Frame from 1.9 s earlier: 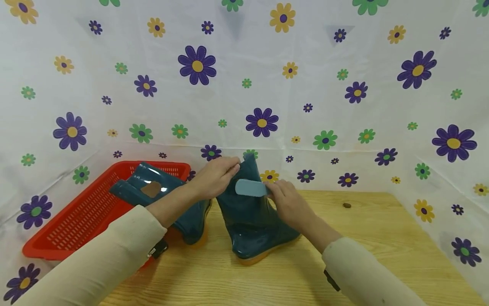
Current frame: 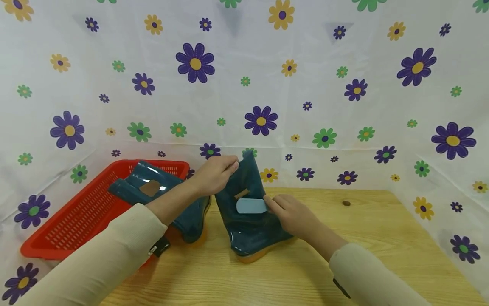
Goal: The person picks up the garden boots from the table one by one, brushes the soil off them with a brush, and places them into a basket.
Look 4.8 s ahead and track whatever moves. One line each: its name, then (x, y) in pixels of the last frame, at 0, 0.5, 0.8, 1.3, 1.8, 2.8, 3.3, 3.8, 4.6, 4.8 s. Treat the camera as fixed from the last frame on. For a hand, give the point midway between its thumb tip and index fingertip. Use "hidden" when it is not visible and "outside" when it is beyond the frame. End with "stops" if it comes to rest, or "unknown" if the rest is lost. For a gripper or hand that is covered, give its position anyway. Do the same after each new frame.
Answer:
dark teal rubber boot: (249, 218) (250, 216) (250, 216) (250, 216) (249, 217) (251, 215) (251, 215) (252, 211) (255, 196) (257, 200)
light blue brush: (257, 206) (256, 196) (262, 199) (257, 192) (253, 195) (289, 188) (293, 191) (294, 190) (301, 186) (301, 186)
brown soil clump: (242, 194) (241, 186) (242, 187) (242, 187) (242, 186) (261, 191) (289, 288) (267, 301) stops
left hand: (231, 169) (231, 170) (230, 170) (232, 170) (229, 171) (228, 168) (229, 168) (233, 161) (239, 167) (242, 176)
right hand: (257, 199) (257, 193) (261, 195) (258, 191) (255, 191) (287, 189) (291, 191) (294, 191) (299, 189) (299, 189)

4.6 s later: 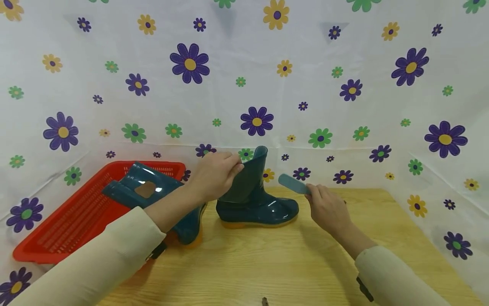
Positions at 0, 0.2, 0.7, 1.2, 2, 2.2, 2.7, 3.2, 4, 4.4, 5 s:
dark teal rubber boot: (251, 197) (253, 201) (248, 236) stops
light blue brush: (297, 186) (298, 186) (299, 188) (294, 199) (297, 202) (299, 200) (302, 199) (304, 196) (304, 198) (306, 196) (308, 193)
left hand: (235, 168) (238, 177) (234, 185) (234, 198) (234, 201) (234, 201) (234, 200) (235, 198) (237, 196) (238, 201) (236, 201)
right hand: (296, 189) (296, 189) (296, 191) (292, 199) (296, 203) (296, 203) (300, 202) (302, 200) (301, 202) (303, 200) (303, 198)

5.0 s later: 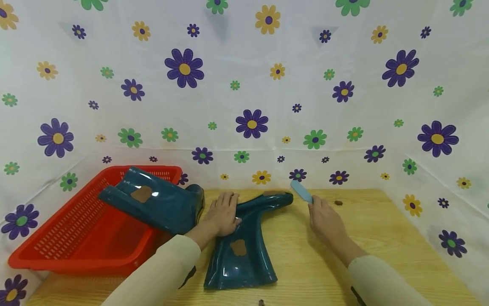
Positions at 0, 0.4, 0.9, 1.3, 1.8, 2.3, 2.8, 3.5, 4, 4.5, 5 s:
light blue brush: (304, 194) (299, 197) (306, 201) (299, 201) (293, 198) (307, 197) (291, 197) (291, 197) (302, 192) (280, 199) (271, 202)
right hand: (299, 199) (296, 200) (304, 202) (297, 200) (291, 197) (304, 196) (291, 194) (290, 195) (299, 191) (280, 195) (272, 196)

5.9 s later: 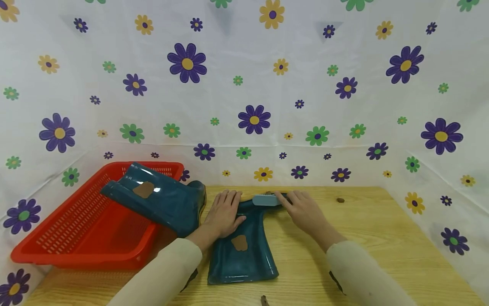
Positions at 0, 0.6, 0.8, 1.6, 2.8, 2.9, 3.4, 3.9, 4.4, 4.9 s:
light blue brush: (270, 201) (307, 184) (293, 187) (299, 188) (269, 208) (265, 210) (254, 225) (251, 232) (252, 231) (252, 239)
small brown soil clump: (269, 193) (270, 193) (270, 193) hidden (308, 193) stops
left hand: (236, 201) (236, 201) (236, 201) (236, 201) (230, 199) (230, 201) (226, 212) stops
right hand: (272, 195) (302, 186) (291, 188) (297, 189) (268, 207) (264, 209) (253, 221) (251, 227) (252, 227) (251, 234)

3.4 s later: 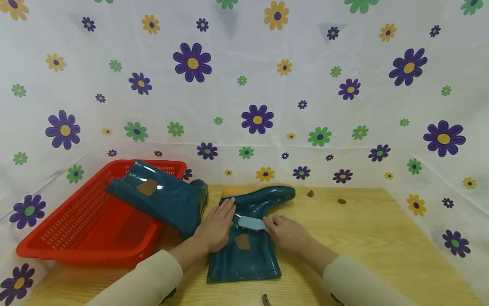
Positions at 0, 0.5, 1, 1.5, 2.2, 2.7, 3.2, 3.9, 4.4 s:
light blue brush: (256, 224) (253, 232) (254, 230) (254, 238) (250, 236) (251, 233) (252, 248) (253, 242) (256, 265)
large brown soil clump: (242, 241) (243, 243) (242, 244) (243, 246) (243, 246) (242, 247) (242, 254) (243, 264) (244, 265)
right hand: (255, 221) (253, 226) (254, 226) (253, 234) (249, 232) (250, 232) (252, 243) (256, 236) (256, 255)

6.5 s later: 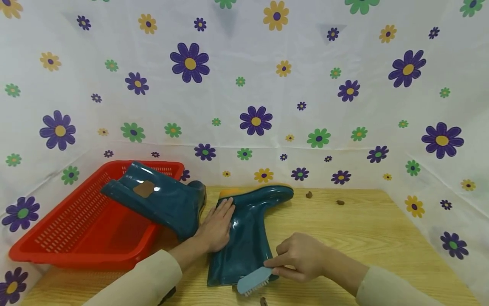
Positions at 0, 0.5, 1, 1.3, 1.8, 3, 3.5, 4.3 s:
dark teal rubber boot: (247, 229) (246, 229) (245, 229) (247, 229) (247, 228) (237, 199) (230, 189) (176, 137)
light blue brush: (258, 278) (255, 278) (290, 227) (308, 208) (321, 205) (325, 206) stops
left hand: (227, 209) (227, 211) (225, 217) (221, 247) (225, 245) (216, 177) (207, 159) (141, 96)
right hand: (259, 258) (257, 259) (289, 223) (304, 209) (316, 209) (322, 211) stops

